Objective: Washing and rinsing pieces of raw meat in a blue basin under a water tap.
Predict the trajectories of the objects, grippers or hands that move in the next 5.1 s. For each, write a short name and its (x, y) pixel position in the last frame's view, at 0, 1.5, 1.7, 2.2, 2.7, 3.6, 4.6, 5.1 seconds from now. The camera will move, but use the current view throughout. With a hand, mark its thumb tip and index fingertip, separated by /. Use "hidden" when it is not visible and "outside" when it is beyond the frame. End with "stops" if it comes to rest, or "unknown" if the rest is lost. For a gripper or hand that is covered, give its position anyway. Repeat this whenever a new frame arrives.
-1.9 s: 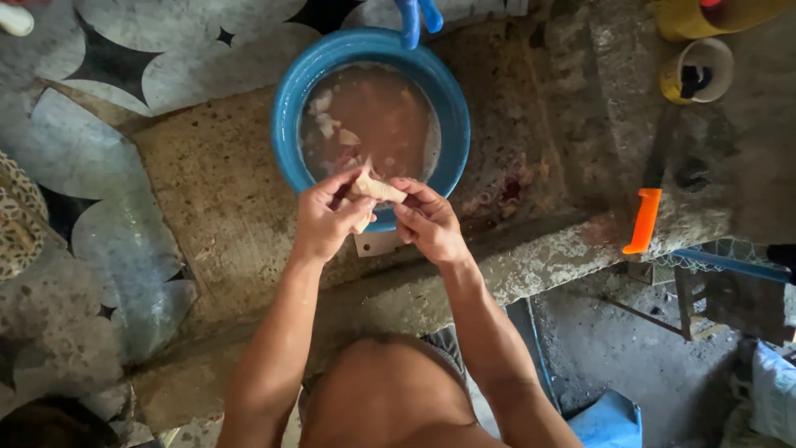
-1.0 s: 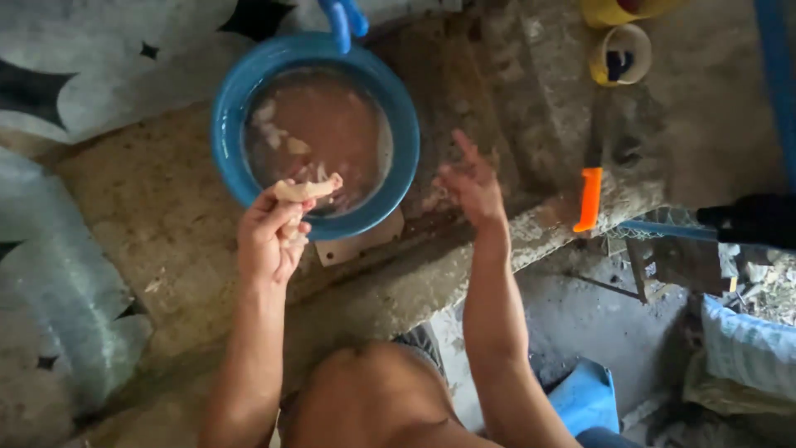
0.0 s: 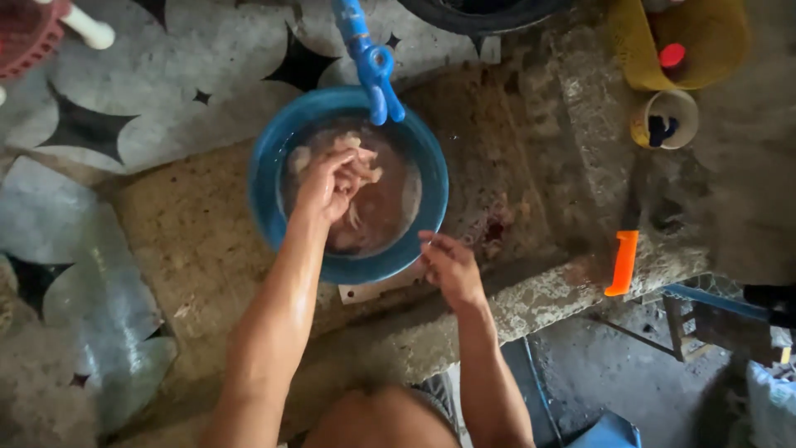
handful of raw meat pieces: (356, 164) (389, 211) (395, 218) (391, 229) (372, 243) (378, 258) (386, 273) (383, 276)
small pale raw meat piece: hidden (337, 275) (336, 275) (411, 277) hidden hidden (508, 285) hidden
left hand: (363, 154)/(359, 150) (325, 283)/(352, 212) (321, 275)/(350, 214) (366, 229)/(388, 226) (373, 222)/(366, 237) (371, 233)/(376, 251) (380, 250)/(389, 258) (380, 254)/(391, 263)
right hand: (424, 248)/(419, 237) (407, 228)/(400, 211) (414, 231)/(402, 220) (415, 235)/(406, 241) (475, 232)/(453, 241) (505, 246)/(492, 250) (521, 258)/(499, 263) (508, 261)/(521, 237)

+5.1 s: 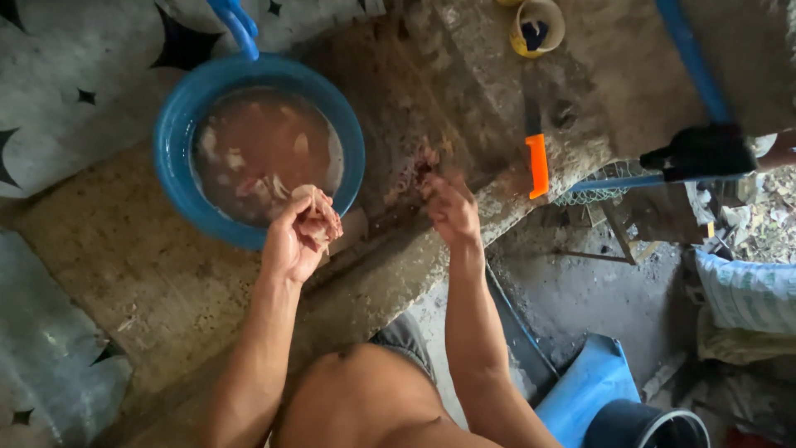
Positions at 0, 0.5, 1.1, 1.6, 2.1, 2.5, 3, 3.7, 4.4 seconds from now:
handful of raw meat pieces: (316, 215) (323, 213) outside hidden hidden hidden hidden hidden hidden
small pale raw meat piece: hidden hidden hidden (366, 202) outside hidden hidden hidden hidden
handful of pale raw meat chunks: hidden hidden hidden hidden hidden hidden hidden (255, 156) (242, 210)
left hand: (308, 196)/(321, 202) (313, 195)/(325, 202) (332, 81)/(334, 91) (289, 234)/(290, 223) (227, 270)/(230, 259) (223, 296)/(223, 291) (217, 261)/(215, 253) (232, 216)/(231, 206) (229, 196)/(228, 177)
right hand: (436, 182)/(445, 159) (447, 174)/(431, 177) (445, 200)/(438, 191) (364, 219)/(347, 174) outside (262, 163)/(257, 140) (238, 172)/(238, 150) (258, 130)/(245, 128) (237, 141)/(232, 127)

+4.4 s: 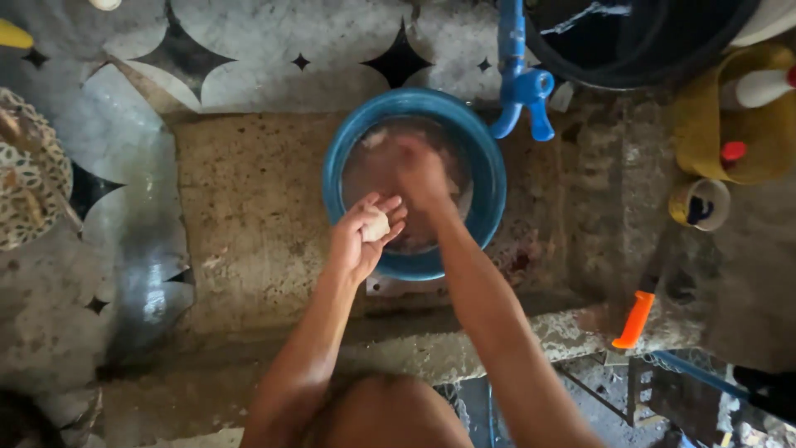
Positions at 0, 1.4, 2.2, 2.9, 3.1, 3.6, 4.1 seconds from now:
handful of pale raw meat chunks: (374, 225) (370, 226) (374, 236) (393, 237) (403, 234) (374, 226) (352, 230)
left hand: (372, 208)/(378, 191) (366, 207)/(378, 196) (374, 215)/(383, 205) (396, 218)/(402, 213) (397, 207)/(403, 215) (369, 215)/(391, 194) (320, 202)/(371, 198)
right hand: (392, 157)/(395, 143) (440, 186)/(436, 176) (454, 173)/(456, 161) (461, 198)/(472, 177) (422, 234)/(433, 207) (433, 167)/(445, 143) (422, 163)/(432, 146)

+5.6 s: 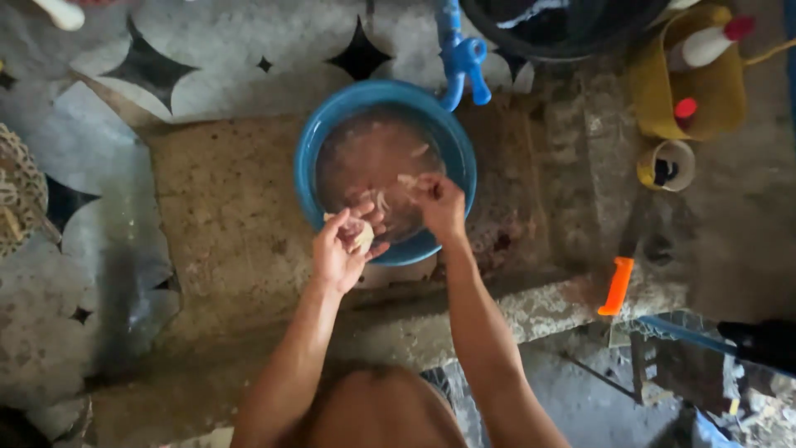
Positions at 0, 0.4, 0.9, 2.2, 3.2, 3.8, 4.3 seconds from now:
handful of pale raw meat chunks: (357, 235) (354, 219) (325, 237) (348, 229) (313, 252) (328, 253) (354, 239)
left hand: (342, 209)/(367, 204) (337, 196)/(355, 193) (319, 217)/(330, 206) (334, 217)/(345, 200) (306, 236)/(313, 217) (320, 234)/(330, 216) (327, 211)/(358, 202)
right hand: (419, 186)/(419, 175) (376, 214)/(380, 197) (371, 155)/(373, 144) (381, 215)/(380, 205) (407, 165)/(416, 138) (400, 208)/(401, 181) (402, 248)/(409, 213)

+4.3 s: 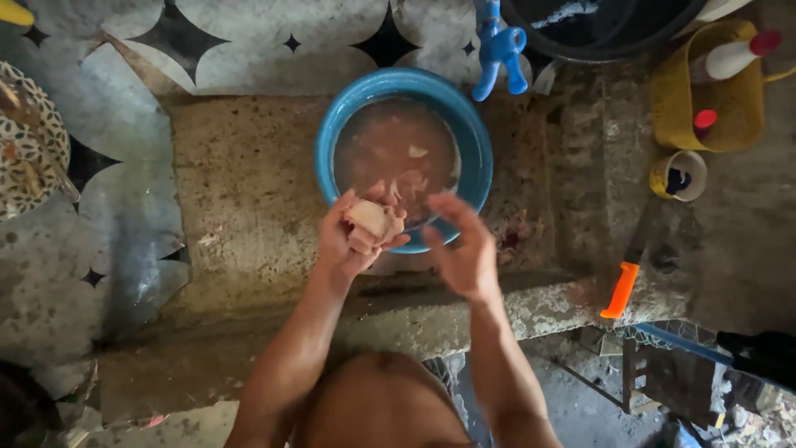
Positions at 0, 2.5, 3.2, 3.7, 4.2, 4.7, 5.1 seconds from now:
handful of small raw meat scraps: hidden hidden (461, 187) (430, 194) (396, 197) (382, 201) (381, 216)
left hand: (348, 193)/(381, 186) (321, 229)/(325, 212) (373, 230)/(377, 218) (430, 176)/(441, 179) (391, 174)/(403, 165) (374, 180)/(386, 174) (375, 194)/(386, 187)
right hand: (422, 233)/(432, 200) (347, 177)/(345, 178) (454, 183)/(453, 180) (483, 192)/(479, 176) (415, 164)/(417, 159) (444, 174)/(441, 164) (436, 203)/(437, 193)

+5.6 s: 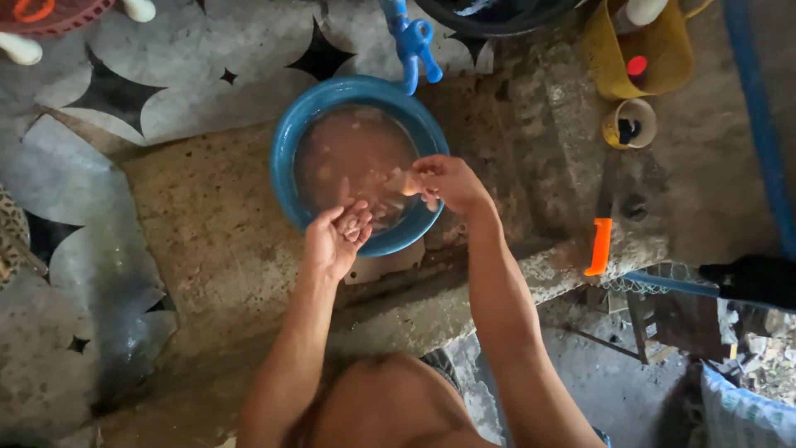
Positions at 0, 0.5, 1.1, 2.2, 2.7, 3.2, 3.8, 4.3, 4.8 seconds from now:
handful of small raw meat scraps: (352, 225) (376, 195) (353, 199) (306, 223) (316, 223) (333, 218) (359, 198) outside outside
left hand: (342, 207)/(351, 201) (368, 178)/(375, 172) (336, 194)/(349, 162) (281, 206)/(302, 186) (295, 203)/(316, 184) (318, 199)/(336, 182) (345, 172)/(357, 165) outside (267, 280)/(267, 268)
right hand: (426, 184)/(415, 168) (414, 202)/(393, 173) (425, 154)/(407, 149) (369, 151)/(375, 130) (388, 151)/(391, 132) (368, 172)/(369, 154) (429, 167)/(424, 152) (461, 213)/(460, 208) (353, 154)/(357, 110)

